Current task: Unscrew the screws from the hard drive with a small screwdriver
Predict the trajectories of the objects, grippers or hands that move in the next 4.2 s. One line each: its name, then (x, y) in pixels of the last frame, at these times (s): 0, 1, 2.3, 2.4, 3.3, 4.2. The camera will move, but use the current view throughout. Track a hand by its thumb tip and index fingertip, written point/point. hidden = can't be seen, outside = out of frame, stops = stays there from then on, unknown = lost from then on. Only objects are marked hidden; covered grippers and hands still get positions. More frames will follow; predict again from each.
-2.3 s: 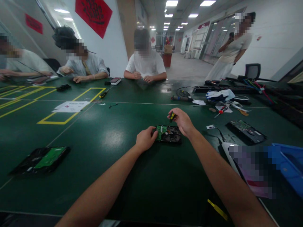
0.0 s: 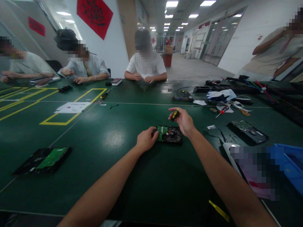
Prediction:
right hand: (178, 107)/(170, 109) (176, 108)/(169, 110) (172, 111)/(170, 114) (173, 110)/(170, 114) (174, 109)/(169, 111) (175, 107)/(167, 114)

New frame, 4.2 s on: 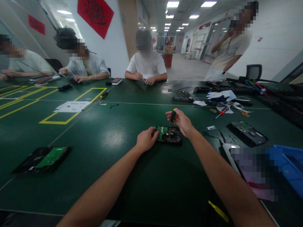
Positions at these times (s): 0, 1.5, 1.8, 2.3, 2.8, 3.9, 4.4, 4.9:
right hand: (176, 107)/(168, 114) (179, 107)/(171, 111) stops

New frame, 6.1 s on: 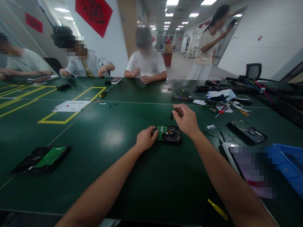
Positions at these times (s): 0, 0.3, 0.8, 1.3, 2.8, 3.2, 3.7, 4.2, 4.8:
small yellow and black screwdriver: (172, 115) (173, 114) (173, 113) (173, 113) (171, 113) (171, 112) (165, 112) (159, 115) (159, 115)
black hard drive with green circuit board: (169, 134) (169, 134) (169, 134) (169, 134) (169, 134) (168, 134) (165, 132) stops
left hand: (157, 131)/(156, 128) (157, 131)/(156, 128) (157, 131)/(156, 128) (156, 131)/(156, 128) (161, 132)/(158, 124) (165, 146)/(162, 130) (165, 141)/(158, 131) (163, 143)/(163, 134) (156, 121)/(159, 105)
right hand: (173, 111)/(173, 107) (172, 113)/(171, 107) (174, 113)/(173, 108) (174, 112)/(174, 109) (171, 114)/(171, 108) (170, 114)/(172, 109) (165, 115)/(166, 109) (159, 118)/(158, 112) (159, 118)/(159, 110)

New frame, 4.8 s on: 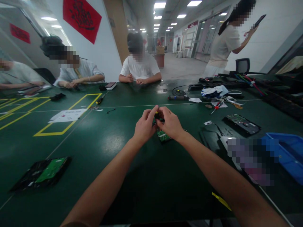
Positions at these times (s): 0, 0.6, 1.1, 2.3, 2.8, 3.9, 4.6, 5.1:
left hand: (155, 122)/(157, 106) (163, 114)/(164, 108) (161, 114)/(164, 110) (160, 111)/(164, 108) (161, 109)/(163, 107) (163, 111)/(163, 110) (163, 114)/(164, 114) (158, 109)/(161, 109)
right hand: (158, 119)/(157, 112) (158, 143)/(168, 132) (162, 140)/(166, 131) (163, 140)/(164, 130) stops

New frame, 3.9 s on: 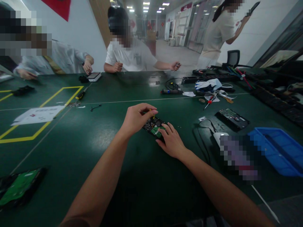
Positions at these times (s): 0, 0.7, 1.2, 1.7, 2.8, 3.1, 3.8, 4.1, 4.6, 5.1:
left hand: (157, 111)/(157, 110) (157, 115)/(158, 114) (151, 108)/(155, 108) (153, 109)/(156, 108) (150, 108)/(152, 109) (149, 107)/(153, 108) (152, 108)/(155, 109) (152, 108)/(156, 110) (151, 107)/(153, 108) (156, 109)/(157, 112)

